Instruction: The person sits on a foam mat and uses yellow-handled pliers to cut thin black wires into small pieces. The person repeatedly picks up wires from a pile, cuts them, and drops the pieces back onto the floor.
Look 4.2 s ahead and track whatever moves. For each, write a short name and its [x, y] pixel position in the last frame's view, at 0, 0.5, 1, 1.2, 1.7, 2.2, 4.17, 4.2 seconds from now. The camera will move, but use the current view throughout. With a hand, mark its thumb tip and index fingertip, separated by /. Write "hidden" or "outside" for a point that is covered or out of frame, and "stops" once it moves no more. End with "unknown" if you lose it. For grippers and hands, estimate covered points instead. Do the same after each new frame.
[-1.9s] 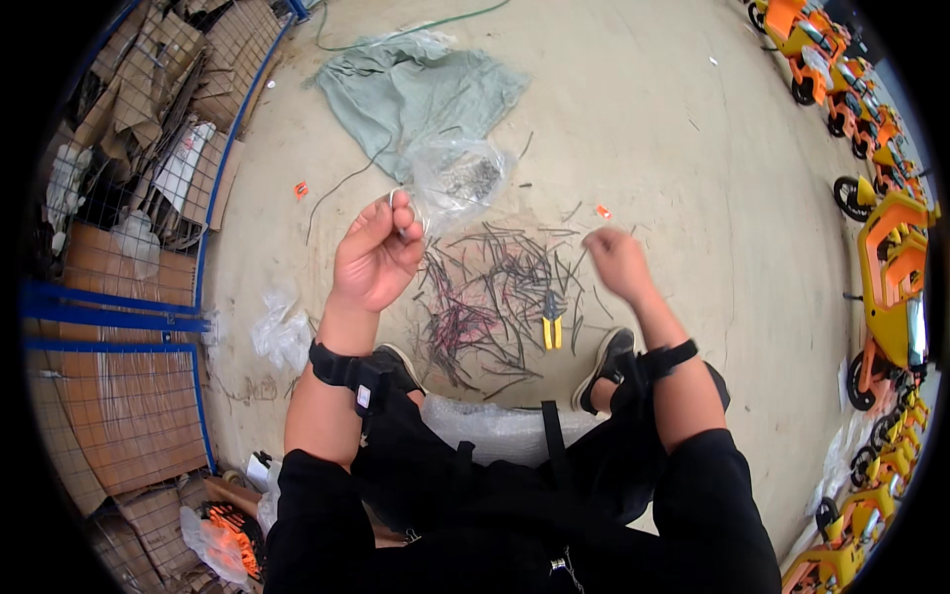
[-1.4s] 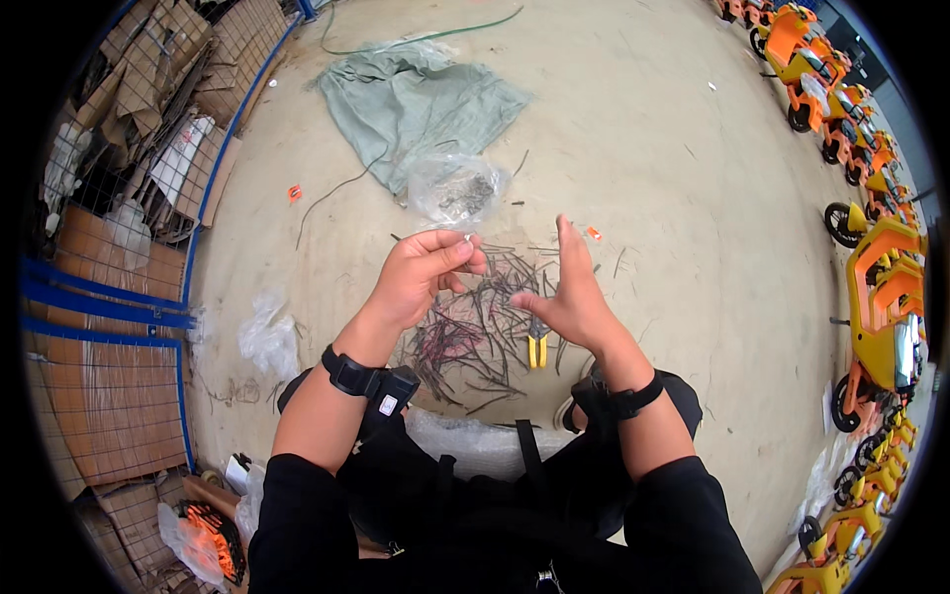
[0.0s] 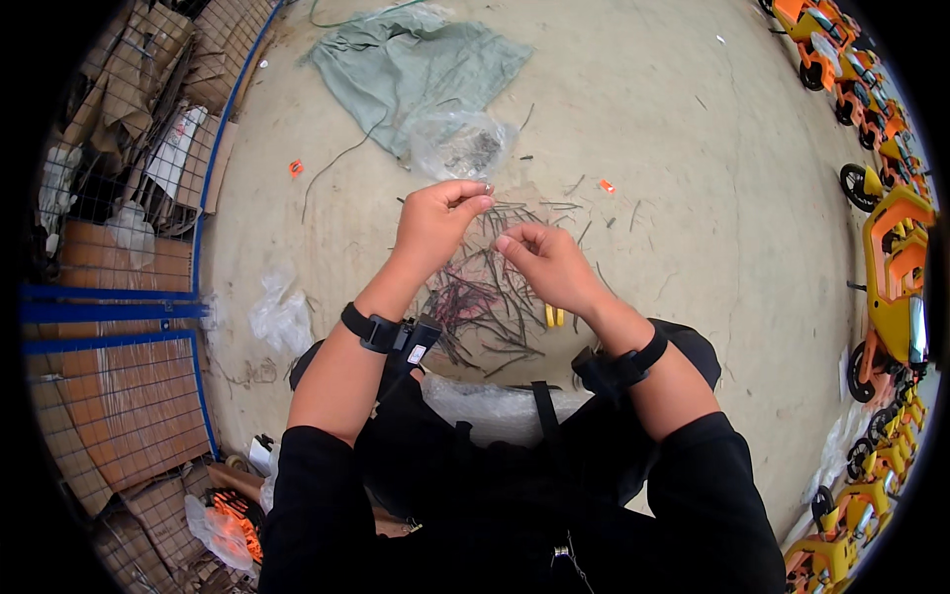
thin silvery wire strands: [491, 205] [509, 222] [480, 208] [496, 226] [506, 214] stops
left hand: [487, 201]/[485, 192] [494, 227]/[505, 231] [472, 192]/[476, 181] [481, 223]/[484, 216] [493, 222]/[507, 221] [491, 213]/[495, 207] [492, 225]/[510, 222] [491, 226]/[509, 223]
right hand: [502, 243]/[504, 252] [527, 222]/[533, 227] [490, 265]/[496, 271] [510, 247]/[512, 245] [527, 219]/[526, 215] [511, 237]/[510, 232] [532, 221]/[507, 232] [532, 220]/[506, 232]

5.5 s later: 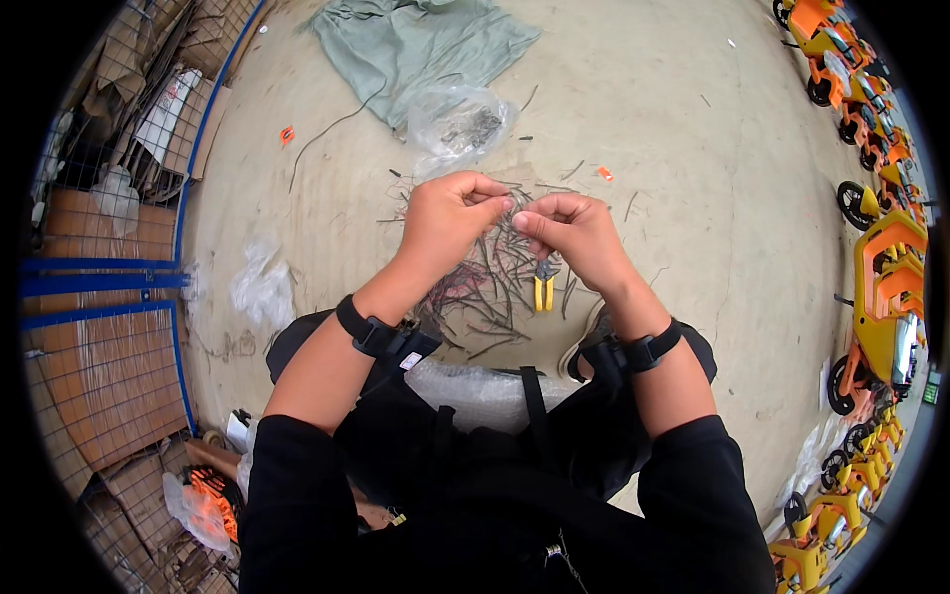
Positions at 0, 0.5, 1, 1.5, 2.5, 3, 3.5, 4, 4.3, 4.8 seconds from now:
left hand: [503, 203]/[501, 197] [507, 209]/[503, 199] [504, 216]/[501, 204] [449, 170]/[443, 184] [453, 294]/[440, 283] [423, 270]/[418, 263] [435, 213]/[432, 209] [489, 234]/[491, 223] [451, 226]/[453, 213] [387, 295]/[397, 297]
right hand: [520, 219]/[520, 224] [524, 214]/[533, 219] [524, 215]/[542, 196] [567, 249]/[579, 212] [572, 283]/[572, 255] [574, 284]/[575, 256] [564, 278]/[561, 250] [507, 285]/[502, 276] [535, 275]/[519, 284] [518, 329]/[497, 330]

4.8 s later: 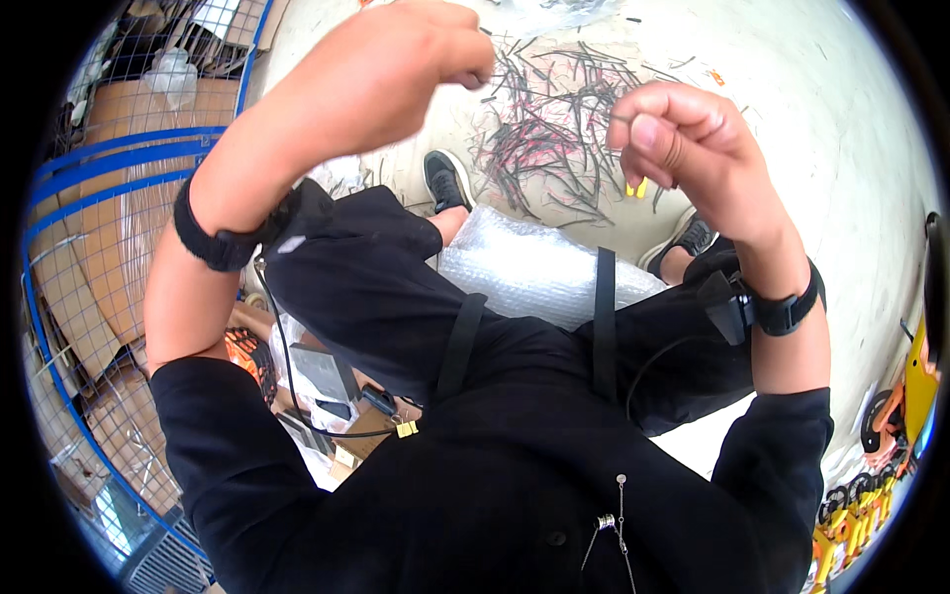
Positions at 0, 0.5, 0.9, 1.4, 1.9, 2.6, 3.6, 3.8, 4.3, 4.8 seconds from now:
long black cable: outside outside outside outside outside outside [683, 38] outside [698, 68] [710, 62]
left hand: [459, 65]/[472, 66] [387, 57]/[389, 60] [394, 84]/[396, 84] [375, 59]/[372, 60] [373, 60]/[365, 58] outside outside/[665, 32] unknown
right hand: [636, 122]/[605, 124] [569, 129]/[556, 142] [611, 120]/[608, 116] [642, 153]/[640, 119] [640, 123]/[645, 106] [666, 136]/[663, 92] [719, 88]/[716, 61] [695, 100]/[698, 89] [706, 52]/[675, 70] [796, 52]/[717, 35]

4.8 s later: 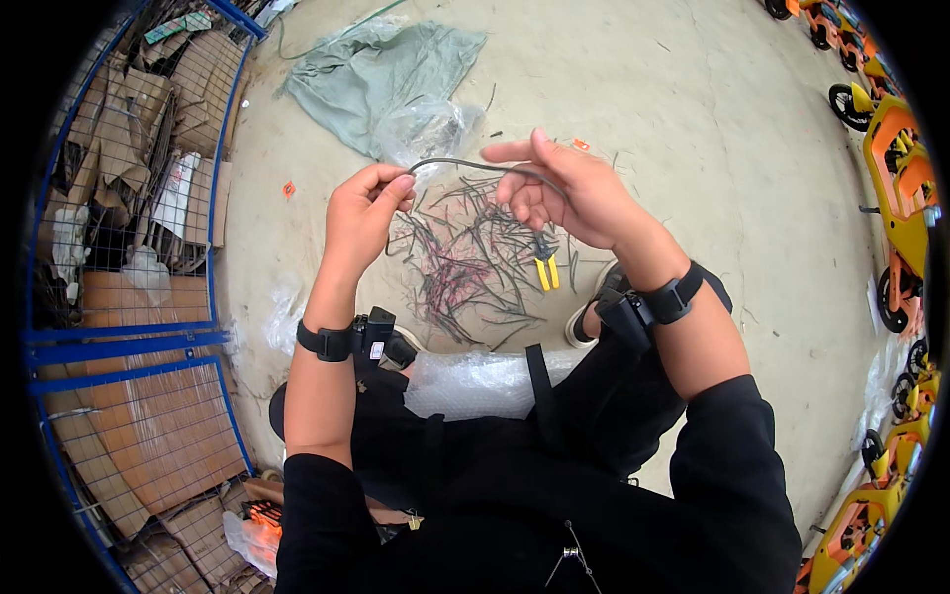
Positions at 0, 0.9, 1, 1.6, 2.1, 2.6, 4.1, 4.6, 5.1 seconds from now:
long black cable: [512, 171] [505, 183] [504, 188] [488, 227] [489, 229] [482, 219] [445, 301] [477, 286] [445, 302]
left hand: [408, 179]/[411, 178] [463, 208]/[461, 188] [461, 206]/[458, 169] [193, 282]/[191, 256] [252, 384]/[241, 369] [247, 403]/[241, 392] [429, 309]/[444, 284] [464, 325]/[470, 319] [455, 325]/[454, 319]
right hand: [538, 129]/[486, 162] [513, 205]/[474, 153] [511, 212]/[471, 162] [522, 234]/[533, 244] [505, 238]/[505, 239] [484, 213]/[488, 209] [475, 323]/[454, 299] [525, 302]/[507, 291] [506, 319]/[503, 320]

